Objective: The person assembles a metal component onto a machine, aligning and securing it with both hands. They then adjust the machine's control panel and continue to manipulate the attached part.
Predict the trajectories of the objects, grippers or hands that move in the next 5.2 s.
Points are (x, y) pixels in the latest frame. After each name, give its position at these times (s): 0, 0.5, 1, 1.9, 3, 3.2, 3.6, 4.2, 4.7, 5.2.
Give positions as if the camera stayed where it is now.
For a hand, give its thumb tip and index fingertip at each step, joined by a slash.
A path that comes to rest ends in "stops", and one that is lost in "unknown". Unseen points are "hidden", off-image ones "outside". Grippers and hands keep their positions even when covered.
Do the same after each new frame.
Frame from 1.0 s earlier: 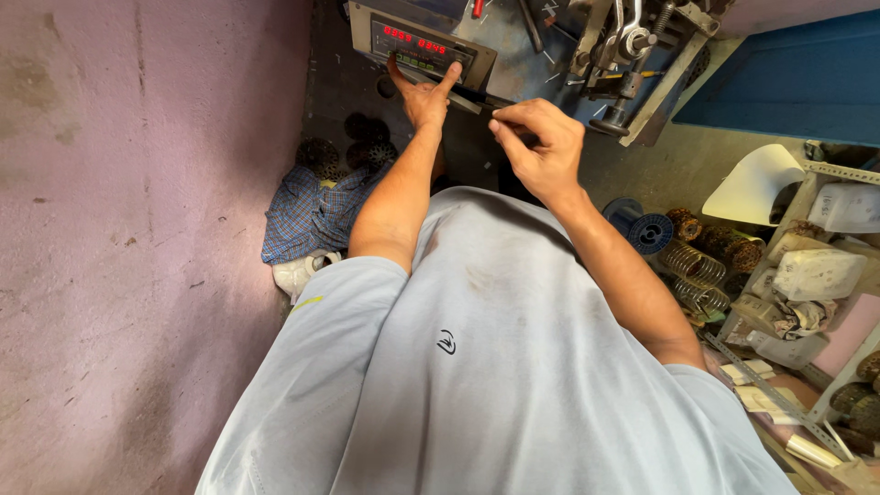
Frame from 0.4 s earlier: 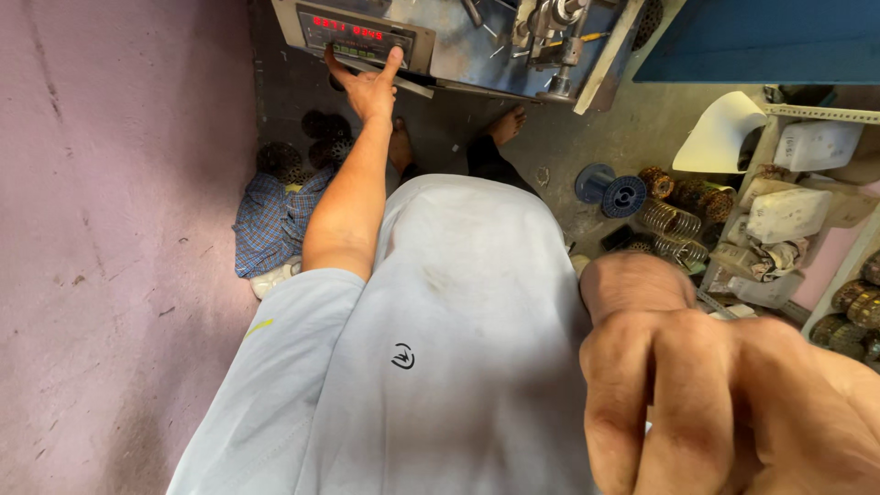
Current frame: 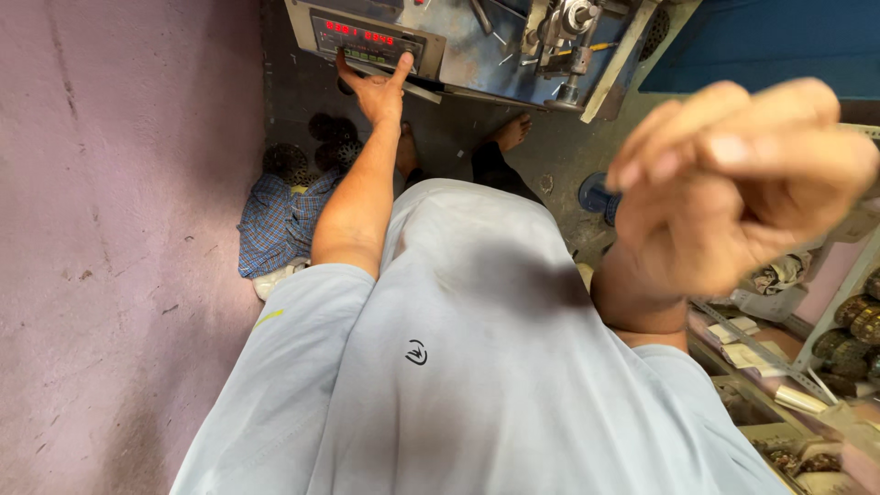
thin copper wire: hidden hidden hidden hidden (621, 73) (686, 49) (666, 30) outside outside outside
left hand: (411, 59)/(336, 54) (411, 58)/(336, 56) (411, 58)/(334, 56) (412, 57)/(377, 62) (641, 23)/(634, 17) (672, 61)/(671, 45) (685, 59)/(690, 43) outside outside outside
right hand: (667, 156)/(709, 125) outside outside outside (621, 106)/(630, 88) (698, 55)/(692, 26) (654, 5)/outside (716, 11)/(710, 4) (700, 9)/outside outside

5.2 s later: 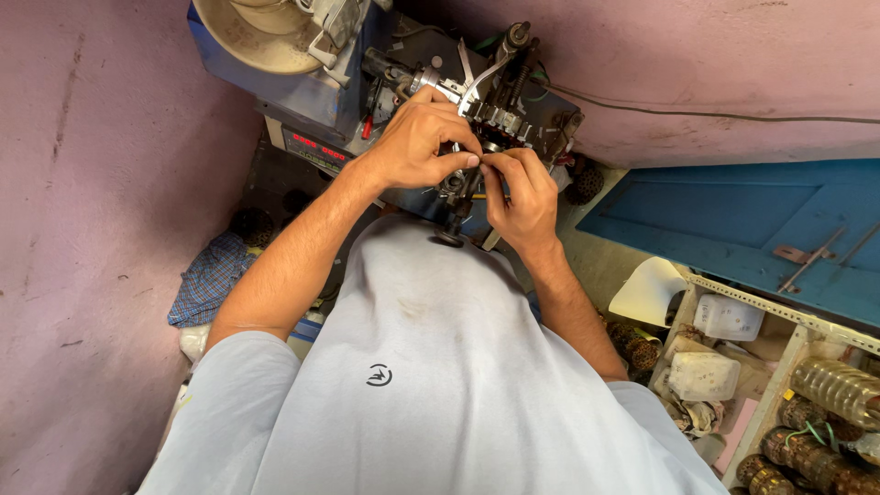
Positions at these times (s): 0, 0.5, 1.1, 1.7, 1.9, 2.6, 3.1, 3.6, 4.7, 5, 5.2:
thin copper wire: (481, 159) (481, 158) (477, 163) (476, 167) (471, 177) (474, 159) (470, 174) (523, 162) (479, 158) (488, 152) (501, 138)
left hand: (476, 163)/(475, 157) (465, 164)/(466, 161) (465, 164)/(467, 161) (464, 166)/(465, 163) (462, 165)/(463, 164) (462, 166)/(463, 163) (463, 164)/(464, 160) (469, 156)/(469, 155) (463, 168)/(464, 164) (475, 148)/(473, 143) (501, 75)/(511, 56)
right hand: (485, 163)/(488, 158) (489, 162)/(492, 160) (484, 168)/(491, 166) (484, 171)/(490, 170) (478, 178)/(483, 176) (475, 171)/(483, 169) (479, 175)/(484, 174) (577, 167)/(579, 166) (485, 165)/(488, 163) (499, 161)/(501, 161) (500, 147)/(504, 140)

